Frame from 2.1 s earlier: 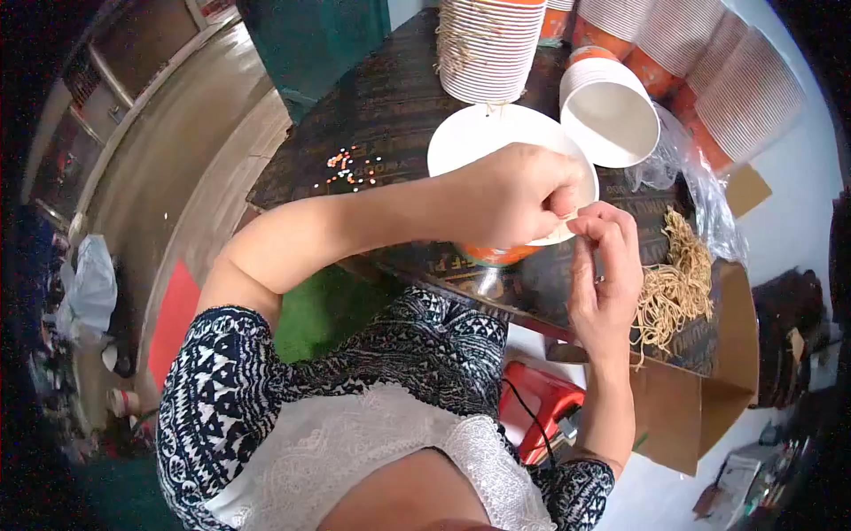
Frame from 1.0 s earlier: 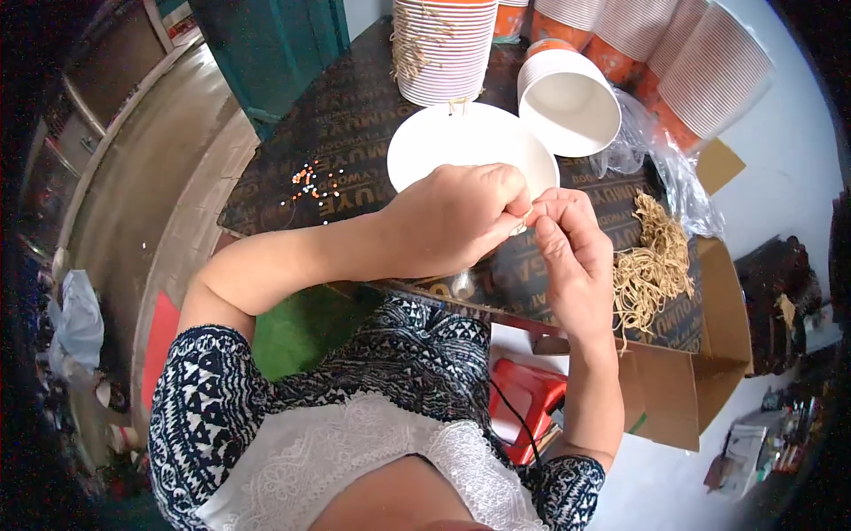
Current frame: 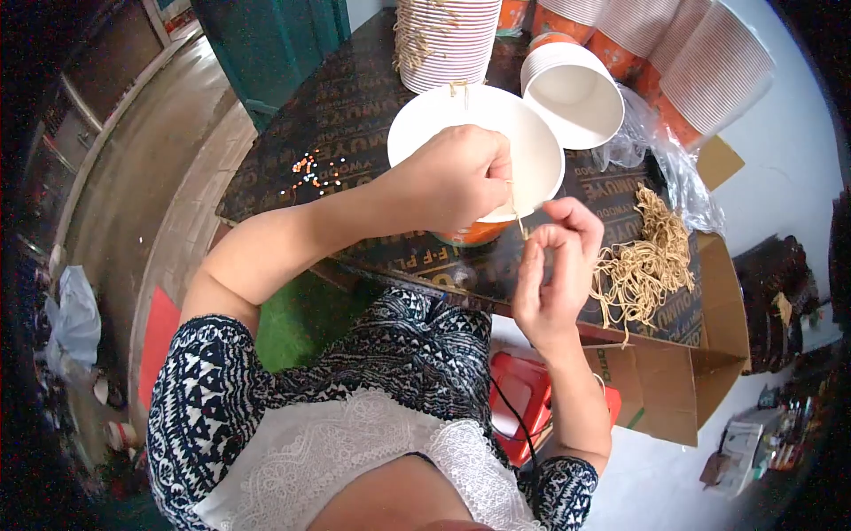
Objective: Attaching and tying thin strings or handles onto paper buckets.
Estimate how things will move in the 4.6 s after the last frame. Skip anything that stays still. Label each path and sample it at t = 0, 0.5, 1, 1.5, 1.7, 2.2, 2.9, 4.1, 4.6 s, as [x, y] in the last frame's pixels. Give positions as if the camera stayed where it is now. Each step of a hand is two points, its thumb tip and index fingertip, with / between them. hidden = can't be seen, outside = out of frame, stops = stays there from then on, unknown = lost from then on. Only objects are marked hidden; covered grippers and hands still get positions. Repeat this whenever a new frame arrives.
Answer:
orange paper bucket with white inside: [475, 165] [475, 163] [479, 169] [480, 171] [485, 170] [490, 174] [506, 184] [532, 188] [566, 193]
thin tan string: [520, 223] [519, 214] [527, 217] [523, 210] [522, 220] [524, 216] [532, 186] [544, 189] [575, 193]
left hand: [505, 190]/[491, 189] [511, 190]/[500, 189] [516, 183]/[505, 181] [504, 207]/[496, 199] [497, 214]/[493, 208] [505, 212]/[501, 208] [493, 235]/[505, 237] [511, 241]/[508, 233] [476, 193]/[470, 179]
right hand: [532, 240]/[536, 236] [531, 226]/[528, 226] [542, 229]/[547, 225] [536, 226]/[539, 226] [540, 225]/[543, 225] [523, 234]/[528, 232] [534, 232]/[542, 227] [536, 251]/[545, 245] [562, 261]/[567, 261]

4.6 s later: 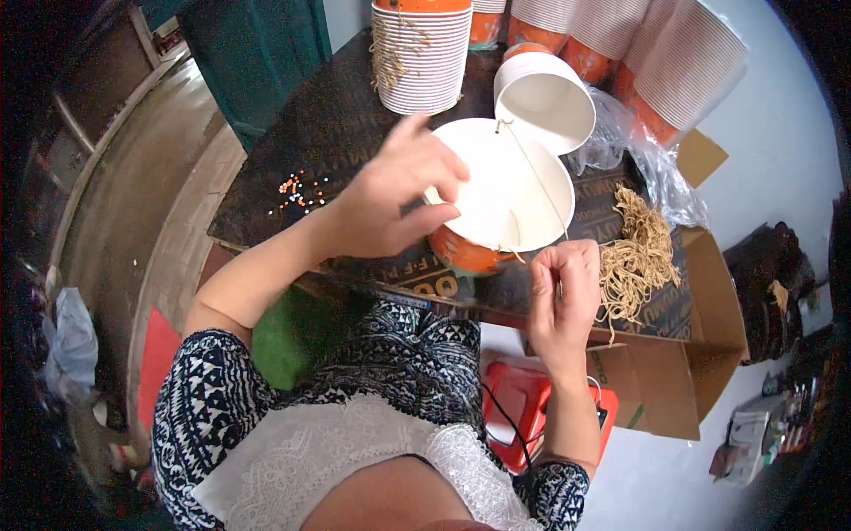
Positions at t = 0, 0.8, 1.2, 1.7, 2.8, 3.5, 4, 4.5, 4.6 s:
orange paper bucket with white inside: [495, 195] [333, 141] outside outside outside stops
thin tan string: [548, 199] [352, 224] hidden hidden [408, 12] [408, 12] [408, 12] [408, 12] hidden
left hand: [447, 205]/[441, 192] [308, 78]/[296, 76] outside outside outside outside [405, 498]/[409, 499] [498, 116]/[481, 103] [504, 117]/[483, 106]
right hand: [536, 265]/[541, 264] [542, 301]/[534, 281] [526, 304]/[521, 295] [527, 314]/[524, 303] [541, 289]/[534, 286] [540, 289]/[533, 286] [535, 303]/[526, 296] [581, 225]/[581, 212] [595, 189]/[601, 172]

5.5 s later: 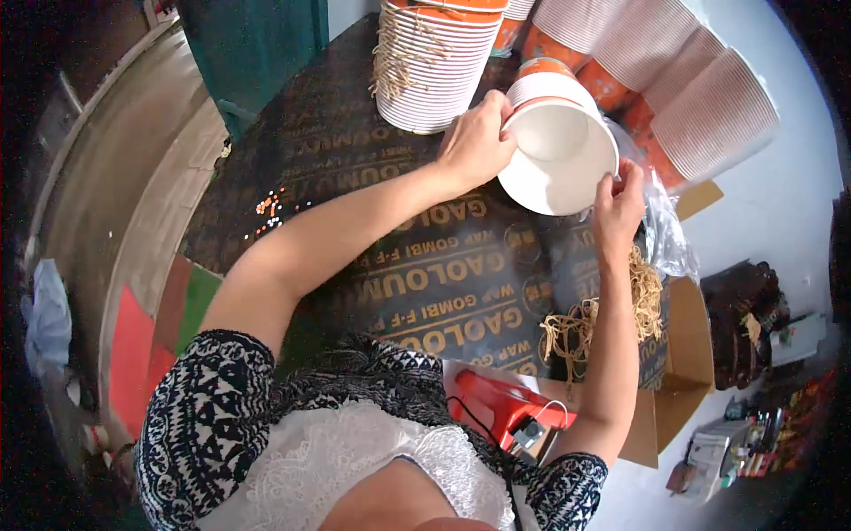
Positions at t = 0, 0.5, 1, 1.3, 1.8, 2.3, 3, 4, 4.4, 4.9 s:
orange paper bucket with white inside: [557, 153] [508, 220] [454, 228] [451, 213] [451, 213] [451, 213] [451, 213] [447, 221] [438, 236] [440, 247]
thin tan string: hidden hidden hidden hidden [548, 317] [512, 328] [477, 303] [516, 331] [540, 326] [538, 328]
left hand: [511, 128]/[507, 112] [465, 207]/[469, 181] [442, 265]/[443, 252] [507, 338]/[513, 331] [532, 312]/[530, 310] [454, 337]/[445, 336] [379, 310]/[373, 313] [380, 234]/[390, 221] [438, 287]/[441, 274] [454, 263]/[466, 250]
right hand: [611, 174]/[619, 162] [581, 220]/[572, 216] [594, 332]/[597, 328] [562, 348]/[565, 340] [542, 336]/[553, 317] [556, 331]/[566, 303] [563, 302]/[562, 301] [452, 342]/[454, 339] [481, 315]/[484, 318] [478, 304]/[481, 307]

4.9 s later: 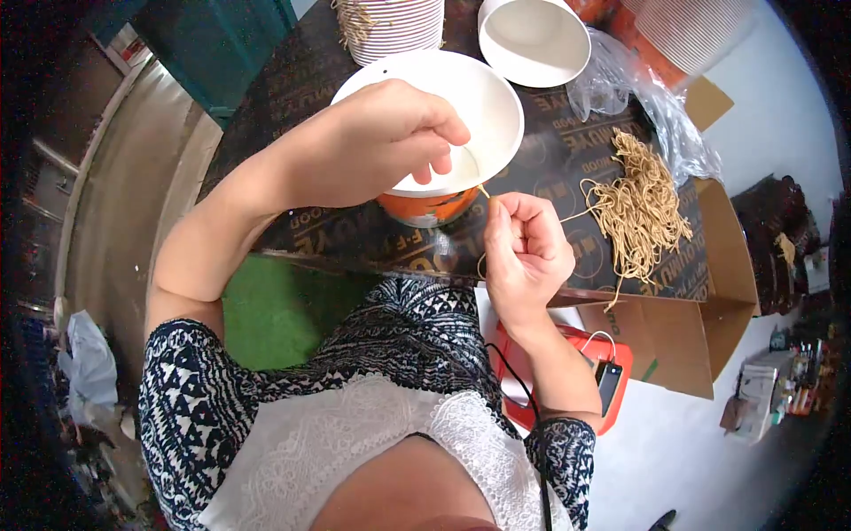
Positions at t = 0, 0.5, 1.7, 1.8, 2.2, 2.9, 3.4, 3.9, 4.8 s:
orange paper bucket with white inside: [429, 137] [424, 138] [419, 130] [417, 126] [421, 125] [424, 124] [426, 108] [432, 104] [433, 101]
thin tan string: [564, 220] [561, 221] [525, 149] [525, 141] [511, 143] [514, 142] [520, 136] [505, 130] [507, 138]
left hand: [447, 146]/[460, 139] [460, 191]/[460, 191] [495, 172]/[489, 166] [498, 169]/[488, 167] [499, 171]/[493, 169] [498, 167]/[490, 156] [497, 143]/[499, 128] [486, 143]/[484, 130] [493, 146]/[489, 130]
right hand: [489, 205]/[493, 208] [477, 194]/[482, 196] [533, 157]/[529, 149] [543, 171]/[538, 156] [511, 172]/[514, 157] [520, 166]/[518, 152] [513, 157]/[516, 150] [518, 151]/[507, 133] [516, 156]/[509, 143]

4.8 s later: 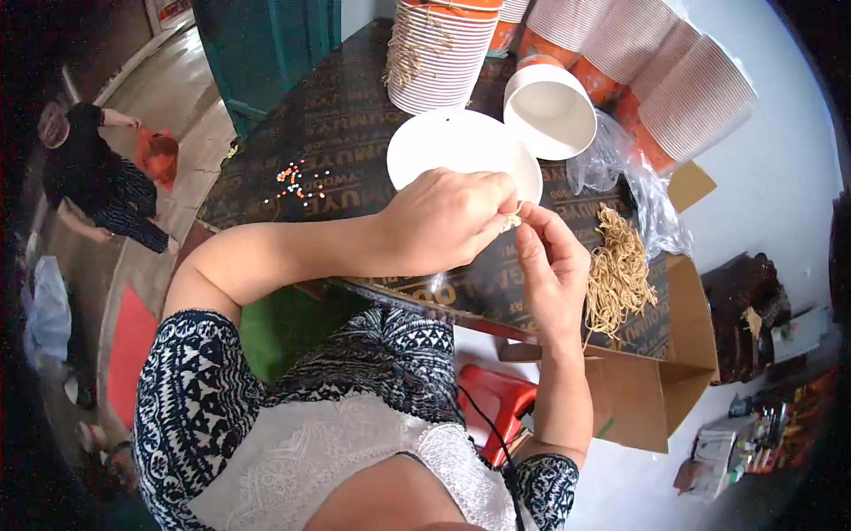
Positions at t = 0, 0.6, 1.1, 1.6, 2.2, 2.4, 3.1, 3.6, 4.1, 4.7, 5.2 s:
orange paper bucket with white inside: [464, 175] [465, 173] [459, 179] [461, 184] [462, 183] [465, 182] [470, 182] [471, 185] [476, 183] stops
thin tan string: [515, 214] [517, 232] [506, 227] [512, 227] [519, 234] [520, 233] [518, 235] [515, 242] [515, 240] [520, 237] [529, 238]
left hand: [504, 219]/[503, 207] [502, 203]/[498, 202] [485, 194]/[482, 191] [494, 219]/[487, 214] [495, 223]/[489, 216] [497, 225]/[491, 218] [503, 231]/[503, 223] [500, 236]/[502, 228] [510, 227]/[511, 221] [498, 239]/[514, 230] [512, 249]/[515, 238]
right hand: [519, 228]/[515, 216] [516, 246]/[514, 246] [520, 244]/[516, 233] [523, 220]/[523, 218] [535, 243]/[543, 243] [520, 244]/[527, 244] [526, 240]/[526, 239] [524, 242]/[527, 240] [517, 248]/[518, 246] [526, 246]/[518, 246] [525, 247]/[516, 248]

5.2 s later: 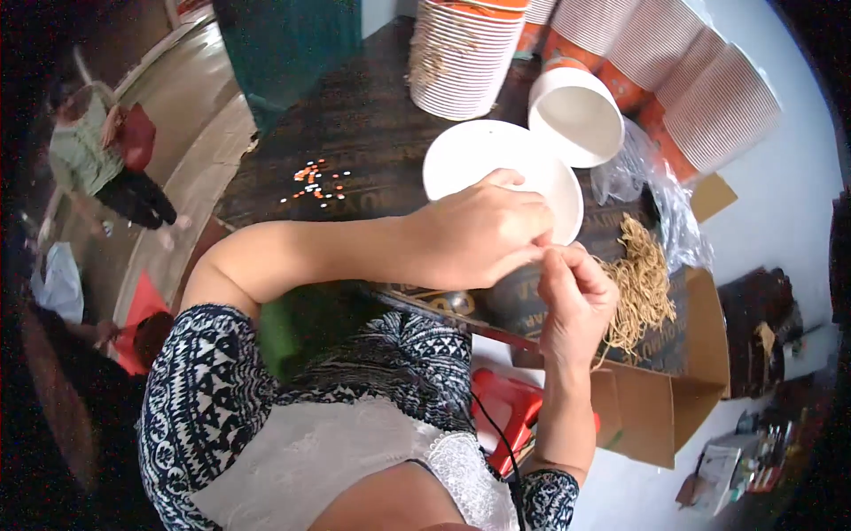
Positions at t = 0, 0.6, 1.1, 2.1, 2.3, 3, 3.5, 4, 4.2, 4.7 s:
thin tan string: [549, 247] [538, 263] [524, 263] [556, 269] [575, 265] [599, 235] [604, 233] [572, 241] [577, 231] [580, 223]
left hand: [532, 258]/[535, 247] [515, 240]/[514, 236] [502, 234]/[491, 236] [461, 128]/[486, 129] [439, 139]/[456, 139] [505, 284]/[537, 269] [514, 311]/[506, 312] [501, 301]/[491, 289] [503, 292]/[491, 282] [510, 287]/[482, 311]
right hand: [545, 256]/[536, 257] [549, 284]/[561, 268] [529, 283]/[531, 279] [565, 290]/[562, 287] [582, 293]/[574, 292] [631, 271]/[611, 275] [618, 269]/[605, 259] [521, 310]/[526, 299] [528, 304]/[530, 300] [509, 306]/[514, 302]

